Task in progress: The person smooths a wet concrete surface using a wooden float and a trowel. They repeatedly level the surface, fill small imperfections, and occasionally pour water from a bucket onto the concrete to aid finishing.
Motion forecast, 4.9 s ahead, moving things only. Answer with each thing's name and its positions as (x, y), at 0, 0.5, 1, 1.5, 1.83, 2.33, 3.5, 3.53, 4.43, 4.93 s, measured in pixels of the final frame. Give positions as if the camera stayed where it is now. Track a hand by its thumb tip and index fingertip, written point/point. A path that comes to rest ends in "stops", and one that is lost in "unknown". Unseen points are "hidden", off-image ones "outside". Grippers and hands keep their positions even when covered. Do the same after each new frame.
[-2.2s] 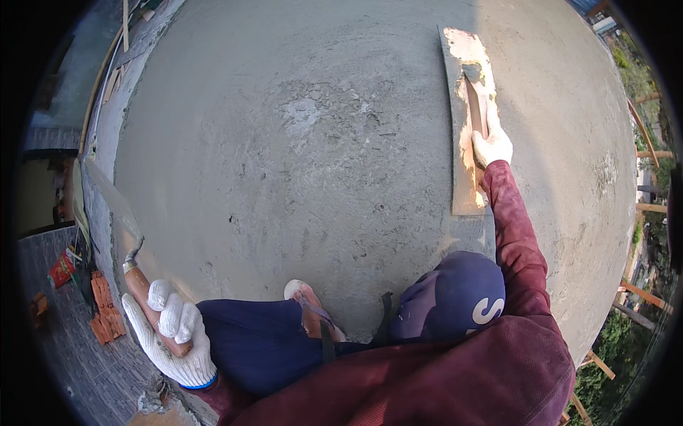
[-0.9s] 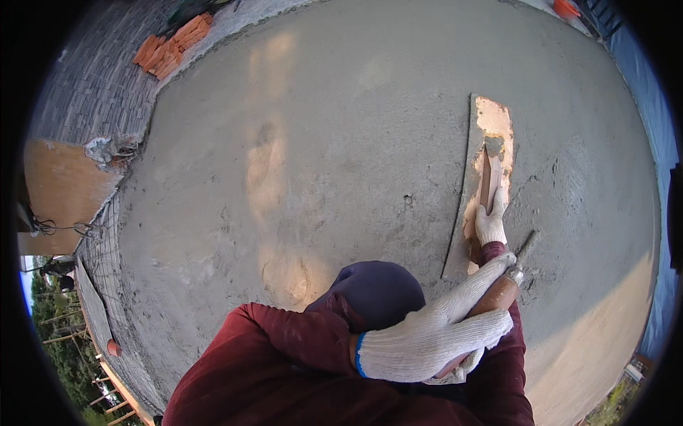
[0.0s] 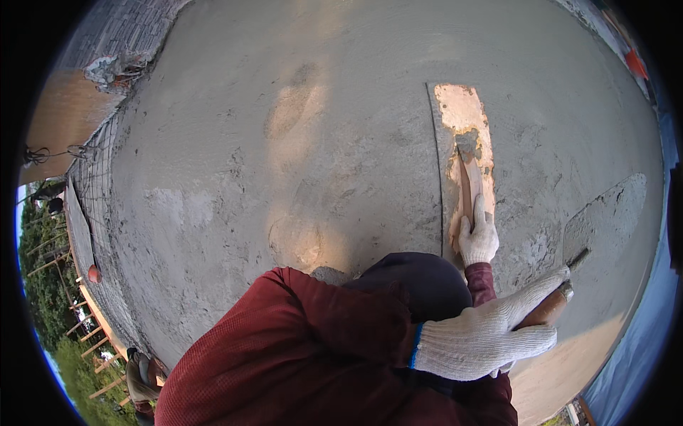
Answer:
wooden concrete float: (465, 170) (359, 170) (420, 168) (536, 246) (504, 299) (515, 285) stops
pointed steel trowel with wooden handle: (572, 266) (562, 256) (539, 199) (557, 285) (528, 317) outside (634, 302) (643, 299) hidden hidden
left hand: (529, 329)/(526, 286) (539, 324)/(536, 273) (510, 255)/(518, 255) (523, 328)/(527, 314) (515, 356)/(501, 322) outside unknown
right hand: (462, 218)/(477, 191) (386, 212)/(373, 184) (418, 198)/(419, 169) (523, 263)/(545, 251) (474, 321)/(502, 309) outside (613, 353)/(611, 360) (624, 344)/(623, 351) unknown

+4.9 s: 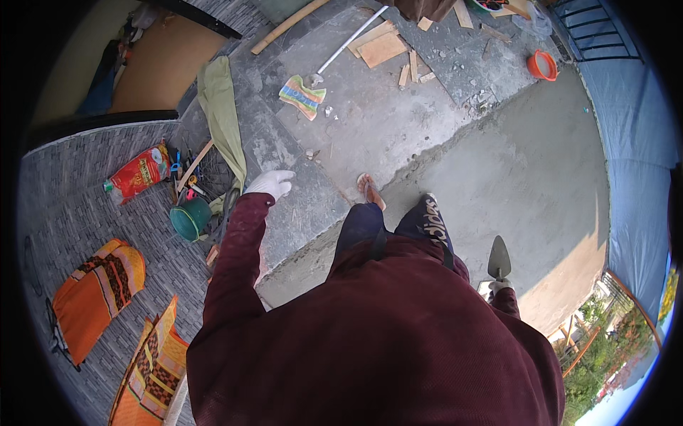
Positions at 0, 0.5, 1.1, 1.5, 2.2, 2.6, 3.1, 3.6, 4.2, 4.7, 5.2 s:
pointed steel trowel with wooden handle: (499, 269) (449, 225) (487, 149) (483, 181) (493, 110) (495, 87) (476, 21) (573, 82) (609, 137) (582, 125) (595, 141)
bright orange bucket with wire handle: (542, 66) (542, 66) (542, 66) (542, 66) (542, 66) (542, 66) (544, 64) (585, 78) (620, 119) (613, 123) (612, 122)
left hand: (288, 188)/(290, 178) (310, 145)/(310, 138) (282, 76)/(282, 76) (438, 6)/(429, 18) (539, 26)/(537, 27) (541, 52)/(544, 48) (551, 63)/(544, 57) (598, 82)/(594, 83) (649, 150)/(635, 143) (641, 168)/(627, 156) (635, 161)/(626, 151)
right hand: (490, 285)/(492, 283) (439, 233)/(440, 234) (475, 152)/(479, 156) (469, 182)/(470, 185) (487, 95)/(485, 99) (493, 71)/(491, 75) outside/(478, 1) (565, 60)/(570, 78) (603, 122)/(597, 127) (580, 116)/(575, 122) (590, 125)/(587, 131)

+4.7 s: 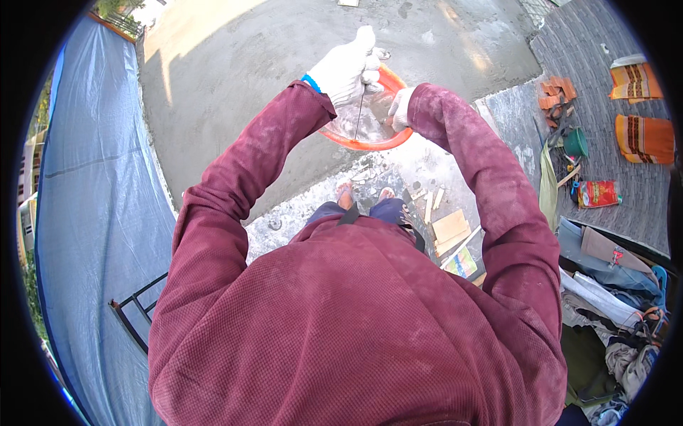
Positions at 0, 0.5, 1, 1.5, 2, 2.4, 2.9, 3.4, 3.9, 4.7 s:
pointed steel trowel with wooden handle: (386, 115) (367, 94) (417, 74) (455, 61) (496, 50) (516, 45) (535, 32) (530, 25) (536, 21) (530, 24)
bright orange bucket with wire handle: (365, 109) (359, 112) (418, 90) (469, 66) (511, 51) (535, 45) (542, 34) (544, 26) (547, 22) (525, 24)
left hand: (369, 27)/(385, 54) (362, 43)/(371, 62) (414, 38)/(423, 51) (458, 24)/(460, 33) (506, 21)/(504, 27) (529, 24)/(530, 30) (536, 13)/(535, 17) (539, 9)/(538, 13) (541, 7)/(541, 9) (518, 5)/(518, 7)
right hand: (400, 124)/(394, 120) (382, 113)/(376, 108) (423, 113)/(418, 114) (469, 86)/(462, 82) (514, 72)/(505, 69) (529, 64)/(522, 62) (547, 48)/(541, 47) (541, 38)/(534, 37) (550, 36)/(545, 36) (541, 37)/(533, 27)

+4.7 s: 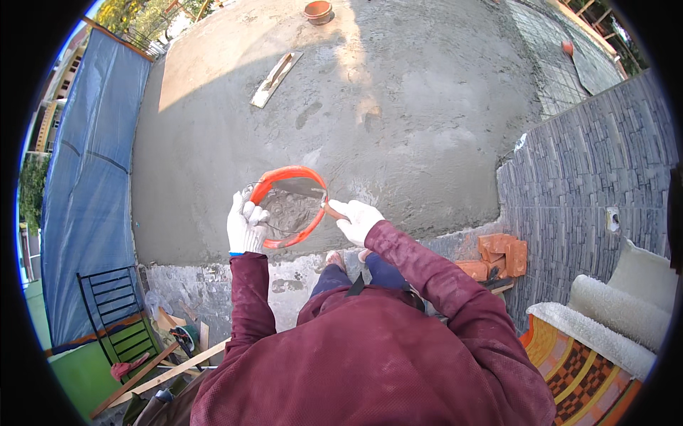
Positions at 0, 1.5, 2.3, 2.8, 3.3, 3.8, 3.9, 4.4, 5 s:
pointed steel trowel with wooden handle: (318, 198) outside outside outside outside outside stops
bright orange bucket with wire handle: (286, 207) (301, 25) outside outside outside outside outside stops
left hand: (235, 192)/(247, 189) (273, 21)/(277, 22) outside outside outside outside outside outside outside
right hand: (340, 223)/(331, 201) (455, 6)/(457, 2) outside outside outside outside stops

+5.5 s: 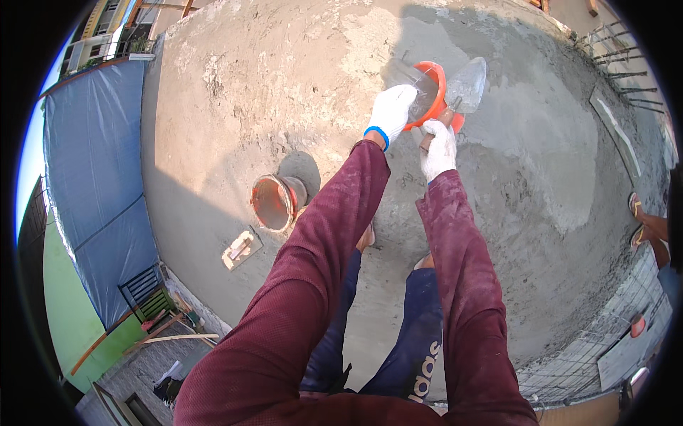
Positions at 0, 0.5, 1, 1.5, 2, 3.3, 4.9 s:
pointed steel trowel with wooden handle: (457, 102) (439, 86) (350, 81) (536, 144) (484, 206) (148, 329) (165, 389)
bright orange bucket with wire handle: (427, 98) (401, 91) (369, 86) (476, 140) (420, 182) (155, 312) (141, 367)
left hand: (411, 92)/(416, 93) (382, 97)/(391, 95) (347, 104)/(354, 96) (447, 133)/(455, 132) (395, 231)/(397, 237) (134, 300)/(135, 297) (106, 343)/(111, 335)
right hand: (428, 123)/(433, 115) (414, 114)/(426, 104) (350, 116)/(358, 110) (512, 174)/(518, 165) (459, 221)/(459, 215) (201, 374)/(176, 351) outside/(207, 414)

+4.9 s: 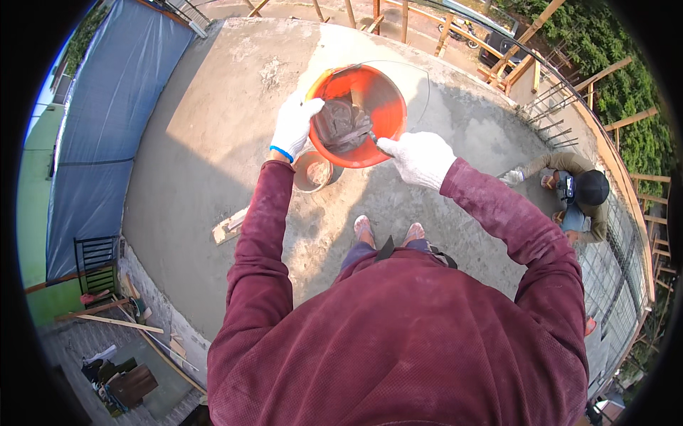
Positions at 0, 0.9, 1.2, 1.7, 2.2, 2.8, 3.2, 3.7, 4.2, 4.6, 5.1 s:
pointed steel trowel with wooden handle: (366, 129) (405, 118) (417, 144) (403, 179) (372, 154) (347, 104) (371, 139) (378, 147) (383, 163) (387, 150) (374, 166)
bright orange bucket with wire handle: (356, 115) (382, 117) (402, 131) (394, 154) (365, 173) (366, 172) (364, 146) (375, 145) (375, 145) (369, 146) (366, 149)
left hand: (320, 100)/(317, 103) (372, 93)/(367, 88) (397, 108)/(393, 101) (375, 151)/(372, 157) (351, 188)/(354, 191) (350, 179)/(354, 183) (339, 143)/(342, 147) (359, 135)/(356, 134) (362, 133)/(359, 136) (363, 134)/(359, 137) (355, 140)/(351, 141)
right hand: (399, 158)/(388, 144) (418, 131)/(413, 127) (434, 145)/(426, 150) (423, 178)/(413, 180) (384, 150)/(382, 154) (357, 114)/(356, 105) (386, 150)/(378, 141) (400, 164)/(388, 152) (405, 181)/(392, 165) (398, 166)/(392, 157) (389, 167)/(384, 168)

